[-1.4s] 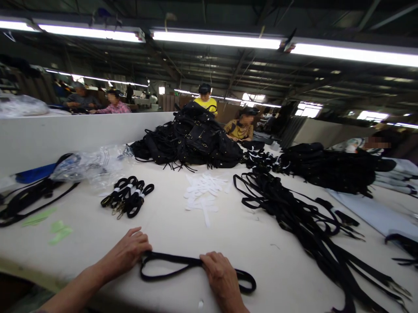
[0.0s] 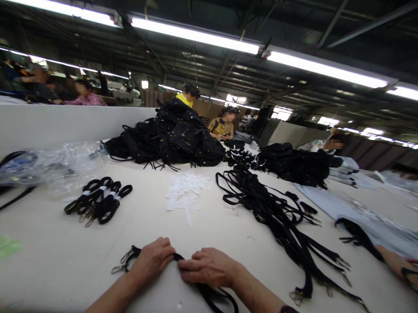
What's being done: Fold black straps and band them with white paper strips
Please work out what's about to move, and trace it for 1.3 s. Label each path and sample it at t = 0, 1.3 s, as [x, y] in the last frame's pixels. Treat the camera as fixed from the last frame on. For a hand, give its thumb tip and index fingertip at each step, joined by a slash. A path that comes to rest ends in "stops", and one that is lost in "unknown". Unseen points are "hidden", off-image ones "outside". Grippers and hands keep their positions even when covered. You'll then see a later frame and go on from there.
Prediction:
black strap with metal clasps: [178, 258] [164, 259]
left hand: [173, 254]/[174, 258] [150, 261]/[161, 252]
right hand: [195, 275]/[183, 278] [167, 274]/[167, 247]

